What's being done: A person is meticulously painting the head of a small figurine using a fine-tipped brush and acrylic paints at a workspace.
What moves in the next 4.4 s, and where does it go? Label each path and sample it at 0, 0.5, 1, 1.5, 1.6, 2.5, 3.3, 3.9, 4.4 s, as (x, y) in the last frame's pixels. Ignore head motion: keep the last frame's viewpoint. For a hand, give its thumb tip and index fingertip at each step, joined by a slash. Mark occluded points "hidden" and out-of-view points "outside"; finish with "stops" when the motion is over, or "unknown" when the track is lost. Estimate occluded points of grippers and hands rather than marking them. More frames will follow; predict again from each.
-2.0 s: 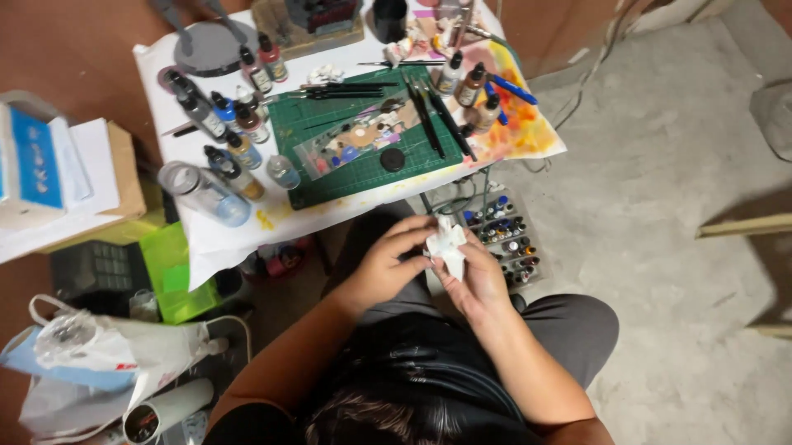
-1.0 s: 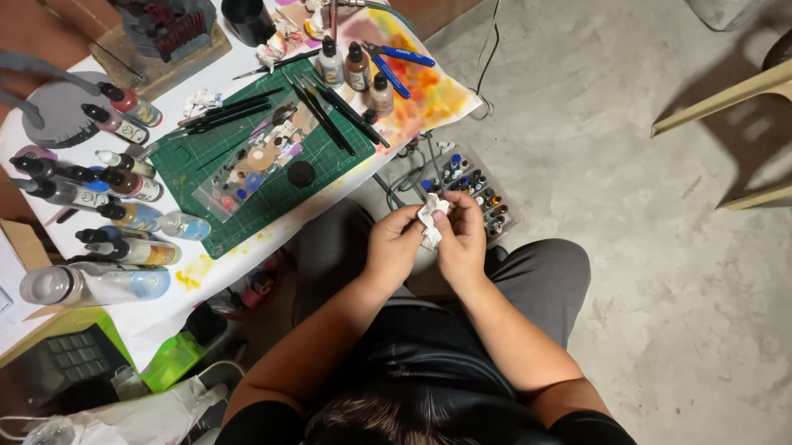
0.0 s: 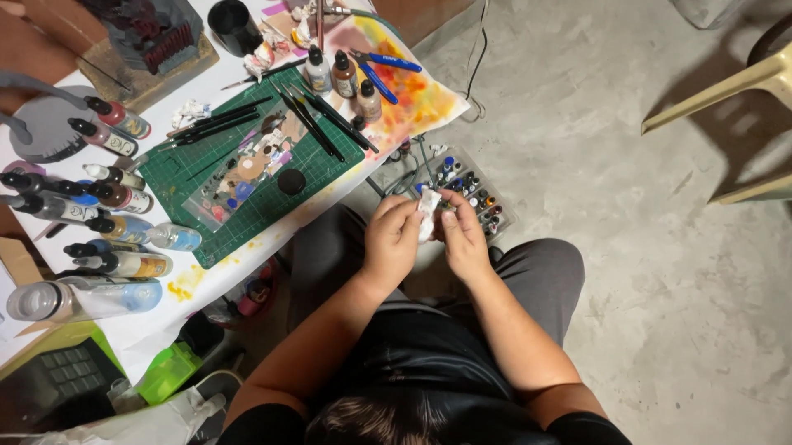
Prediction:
crumpled white tissue: (427, 213) (448, 220) (453, 214) (446, 217) (445, 216) (453, 212) (459, 213) (446, 216) (463, 230)
left hand: (421, 216)/(429, 209) (431, 219)/(444, 212) (435, 214)/(447, 209) (430, 215)/(440, 211) (430, 214)/(440, 210) (444, 220)/(450, 216) (451, 213)/(456, 200) (434, 197)/(448, 208) (450, 214)/(453, 215)
right hand: (450, 214)/(442, 191) (451, 222)/(442, 191) (455, 214)/(454, 182) (457, 215)/(450, 186) (450, 220)/(449, 187) (456, 212)/(455, 178) (454, 212)/(452, 185) (450, 226)/(458, 183) (452, 233)/(451, 187)

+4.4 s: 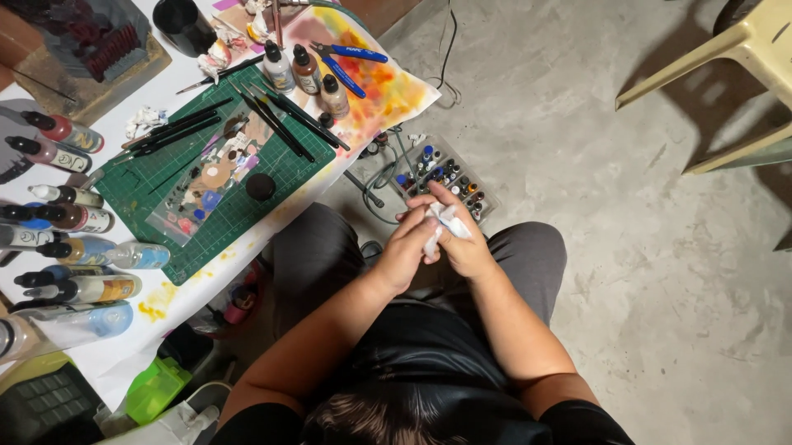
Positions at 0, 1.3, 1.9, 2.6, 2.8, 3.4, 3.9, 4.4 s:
crumpled white tissue: (444, 224) (463, 214) (441, 214) (444, 221) (447, 218) (440, 217) (467, 221) (454, 211)
left hand: (430, 208)/(434, 209) (455, 216)/(462, 207) (436, 213)/(442, 216) (441, 217)/(443, 218) (444, 221)/(441, 222) (435, 217)/(435, 214) (464, 221)/(461, 216) (451, 216)/(450, 215)
right hand: (433, 228)/(429, 180) (461, 215)/(458, 209) (458, 219)/(451, 207) (473, 219)/(461, 212) (472, 218)/(460, 214) (519, 212)/(502, 209) (474, 224)/(466, 222) (464, 226)/(458, 224)

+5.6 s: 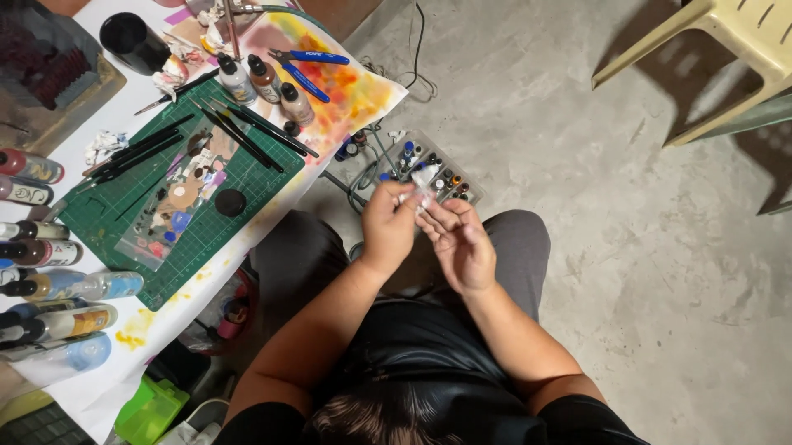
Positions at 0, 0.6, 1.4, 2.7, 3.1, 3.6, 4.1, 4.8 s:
crumpled white tissue: (423, 184) (416, 190) (415, 196) (409, 192) (408, 182) (426, 202) (416, 198) (407, 200)
left hand: (417, 194)/(413, 189) (410, 178)/(428, 180) (413, 186)/(433, 187) (408, 190)/(425, 184) (402, 180)/(418, 181) (432, 200)/(447, 207) (408, 184)/(435, 184) (400, 194)/(431, 180)
right hand: (466, 228)/(446, 203) (468, 225)/(446, 193) (426, 238)/(416, 203) (420, 243)/(417, 205) (412, 253)/(403, 221) (512, 216)/(471, 182) (444, 253)/(446, 206) (434, 243)/(436, 211)

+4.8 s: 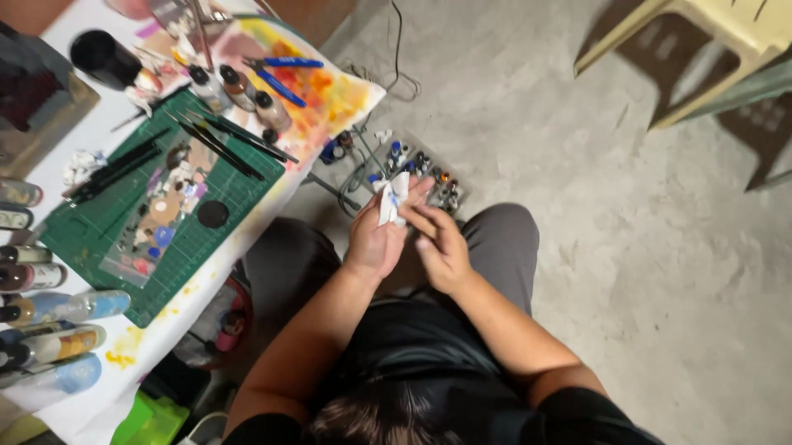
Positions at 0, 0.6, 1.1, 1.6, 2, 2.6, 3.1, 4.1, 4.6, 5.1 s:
crumpled white tissue: (392, 198) (397, 191) (395, 193) (403, 186) (405, 201) (403, 212) (409, 234) (384, 235) (385, 232) (396, 205)
left hand: (385, 192)/(415, 177) (389, 182)/(408, 187) (391, 184)/(412, 174) (399, 190)/(415, 175) (403, 196)/(411, 189) (402, 198)/(414, 204) (404, 210)/(420, 227) (383, 250)/(389, 236) (380, 246)/(378, 245) (361, 225)/(365, 229)
right hand: (421, 239)/(421, 207) (460, 223)/(432, 190) (416, 260)/(424, 207) (402, 255)/(401, 216) (405, 251)/(400, 218) (403, 242)/(403, 216) (403, 243)/(407, 238) (386, 231)/(395, 235) (386, 230)/(391, 237) (398, 209)/(396, 204)

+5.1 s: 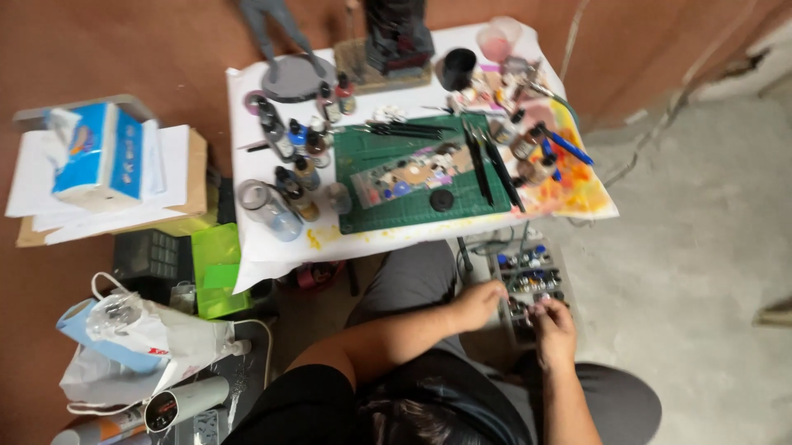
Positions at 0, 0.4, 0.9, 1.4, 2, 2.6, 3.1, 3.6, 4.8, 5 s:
left hand: (503, 294)/(503, 299) (506, 290)/(523, 304) (497, 287)/(498, 291) (499, 298)/(500, 300) (529, 276)/(553, 286) (507, 332)/(514, 336) (434, 320)/(440, 331) (451, 310)/(462, 317) (293, 230)/(229, 206) (292, 230)/(240, 210)
right hand: (541, 307)/(543, 302) (495, 312)/(501, 297) (544, 314)/(540, 314) (585, 288)/(592, 290) (506, 317)/(516, 287) (522, 299)/(521, 301) (525, 296)/(523, 299) (544, 296)/(543, 298) (436, 213)/(453, 193) (456, 208)/(465, 191)

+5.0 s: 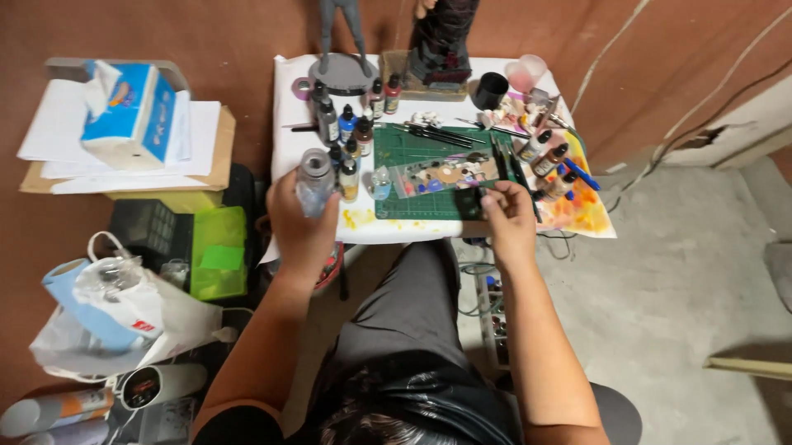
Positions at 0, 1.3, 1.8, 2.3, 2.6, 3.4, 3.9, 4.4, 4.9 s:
tall clear bottle: (314, 184) (403, 301) (401, 297) (267, 134) (288, 114) (300, 120) stops
round black lid: (470, 199) (440, 282) (428, 291) (254, 99) (286, 86) (296, 93) stops
small clear bottle with blue label: (381, 184) (381, 184) (381, 184) (381, 184) (381, 184) (381, 184) (381, 182) (441, 231) (433, 286)
small black dropper cap: (538, 195) (538, 195) (538, 195) (538, 195) (538, 195) (538, 195) (515, 208) (482, 227) (464, 274)
left hand: (339, 197)/(298, 169) (405, 321)/(408, 276) (402, 312)/(401, 271) (288, 151)/(259, 114) (302, 134)/(291, 102) (394, 206)/(368, 168) (392, 193)/(368, 169) (449, 246)/(443, 219) (442, 275)/(457, 284)
right hand: (485, 200)/(494, 186) (434, 284)/(433, 266) (429, 271)/(428, 275) (482, 300)/(478, 302) (544, 325)/(542, 318) (514, 231)/(515, 225) (541, 204)/(533, 185) (479, 233)/(477, 215) (471, 274)/(462, 267)

